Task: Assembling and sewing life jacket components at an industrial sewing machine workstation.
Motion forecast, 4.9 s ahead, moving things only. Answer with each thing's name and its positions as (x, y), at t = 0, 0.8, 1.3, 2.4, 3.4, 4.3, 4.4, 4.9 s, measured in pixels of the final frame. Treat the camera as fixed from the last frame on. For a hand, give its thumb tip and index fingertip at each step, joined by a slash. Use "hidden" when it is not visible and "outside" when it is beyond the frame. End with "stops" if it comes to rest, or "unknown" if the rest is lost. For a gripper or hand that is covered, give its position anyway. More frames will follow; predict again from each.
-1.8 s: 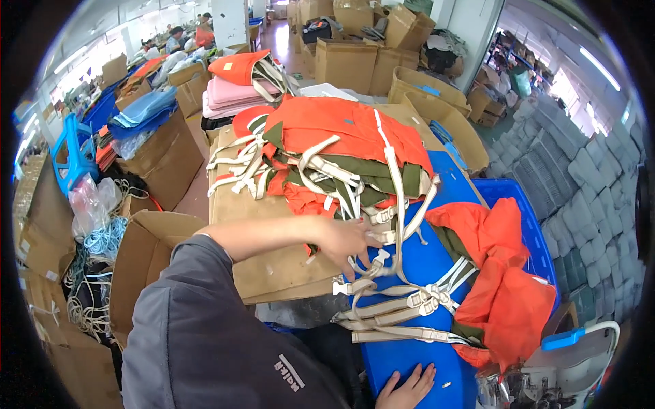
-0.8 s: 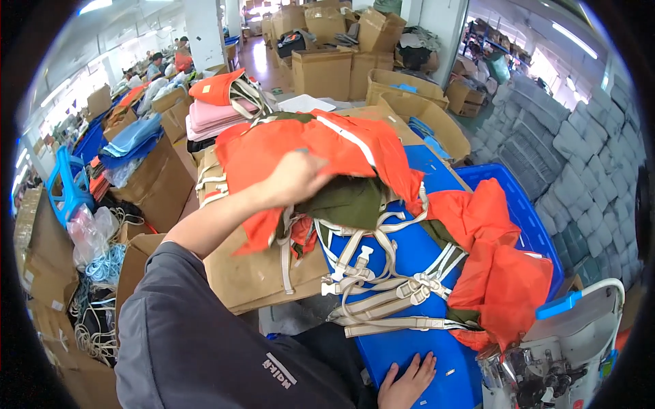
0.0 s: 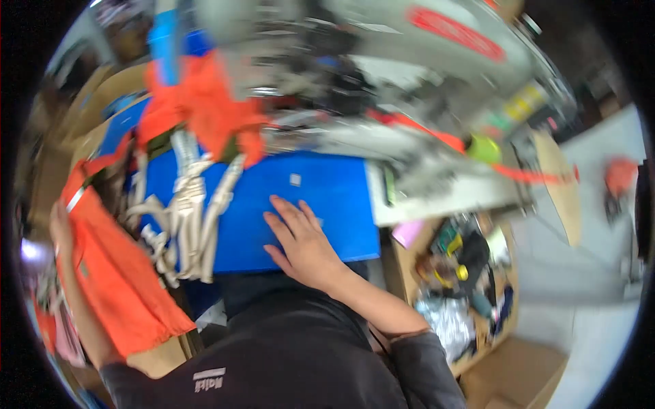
orange and olive fabric bag with white zipper and straps: (118, 271) (102, 259) stops
plastic iced tea bottle with yellow label: (438, 271) (446, 289) (328, 292) (282, 280) (254, 299) hidden hidden hidden
yellow bottle cap: (462, 273) (481, 291) hidden hidden (322, 318) (305, 235) (304, 230) (302, 219)
left hand: (72, 185)/(72, 178) (382, 325)/(400, 269) (295, 312)/(290, 274) (267, 299)/(260, 264) (270, 316)/(249, 250) unknown
right hand: (274, 250)/(275, 219) (475, 277)/(481, 290) (305, 318)/(333, 305) (295, 332)/(281, 304) (335, 313)/(339, 264) (301, 220)/(301, 205) (302, 221)/(303, 209) (301, 219)/(304, 211)

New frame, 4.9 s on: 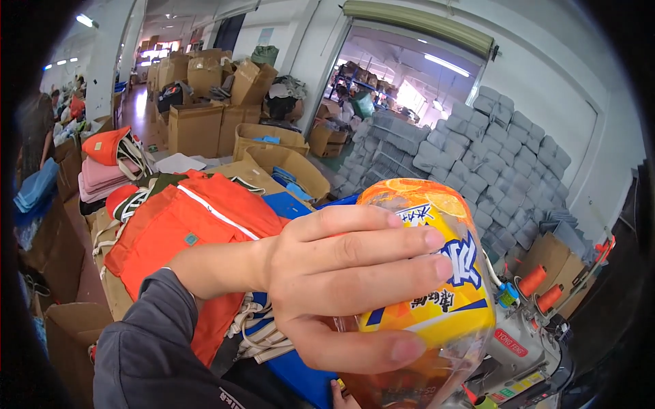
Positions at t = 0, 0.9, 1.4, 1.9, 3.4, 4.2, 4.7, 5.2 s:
plastic iced tea bottle with yellow label: (420, 289) (462, 302) (473, 309) (479, 312) outside outside outside outside
yellow bottle cap: (341, 385) (339, 383) (339, 383) (339, 383) outside outside outside outside
left hand: (408, 329)/(423, 339) (440, 346)/(460, 357) (442, 353)/(471, 369) (452, 353)/(475, 369) outside outside outside outside
right hand: (339, 385)/(344, 382) (339, 385)/(344, 382) (335, 382)/(340, 380) (336, 383)/(342, 380) outside outside outside outside

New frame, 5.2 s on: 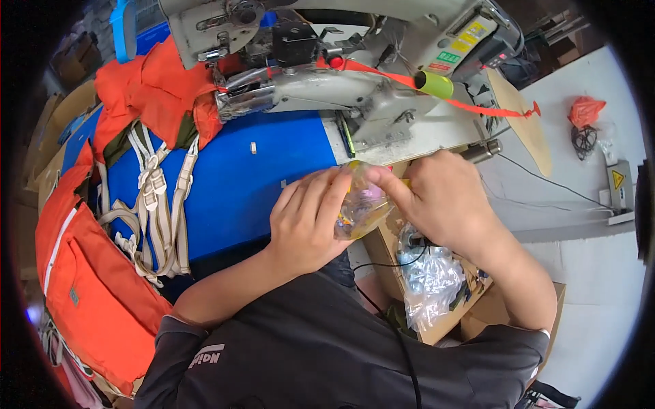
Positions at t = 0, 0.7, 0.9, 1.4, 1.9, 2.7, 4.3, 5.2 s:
orange and olive fabric bag with white zipper and straps: (92, 286) (92, 286) (92, 286) (107, 301) (107, 292) (105, 344) hidden hidden
plastic iced tea bottle with yellow label: (362, 200) (414, 230) (404, 225) (406, 216) hidden hidden hidden hidden
yellow bottle cap: (404, 186) (440, 218) hidden hidden hidden hidden hidden hidden
left hand: (357, 218)/(348, 172) (402, 255)/(409, 193) (339, 248)/(337, 196) (84, 251)/(69, 229) (77, 222)/(65, 210) (66, 245)/(54, 245) unknown
right hand: (377, 179)/(420, 196) (420, 209)/(438, 207) (428, 204)/(439, 211) (420, 202)/(436, 202) (262, 238)/(262, 221) (95, 216)/(79, 202) (62, 320)/(51, 295) (61, 173)/(57, 125)

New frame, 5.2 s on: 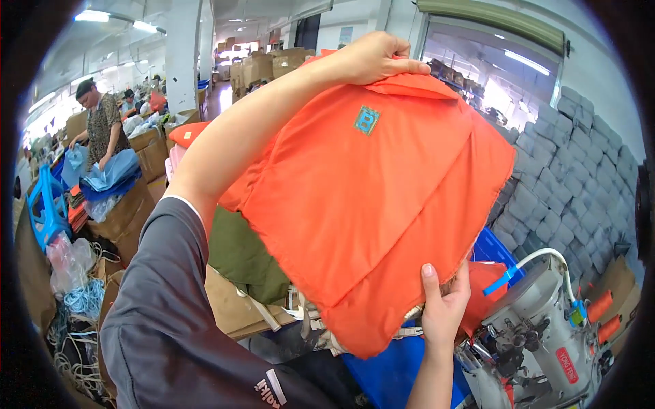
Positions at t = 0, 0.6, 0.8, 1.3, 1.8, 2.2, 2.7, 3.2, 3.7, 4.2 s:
orange and olive fabric bag with white zipper and straps: (368, 199) (401, 180) (391, 187) (359, 282) (332, 304) (339, 313) (386, 341) (362, 333) (309, 276) (343, 288)
left hand: (421, 69)/(386, 68) (394, 62)/(371, 74) (390, 47)/(372, 63) (298, 340)/(291, 312) (423, 331)/(432, 317) (426, 326)/(421, 315) (444, 353)/(443, 340) (427, 334)/(422, 310) (429, 294)/(408, 266) (471, 338)/(471, 323)
right hand: (429, 266)/(445, 241) (337, 299)/(364, 256) (398, 277)/(412, 263) (426, 311)/(440, 303) (397, 355)/(404, 345) (422, 340)/(439, 326) (435, 386)/(455, 371) (464, 377)/(473, 376) (374, 163)/(405, 171) (473, 340)/(476, 344)

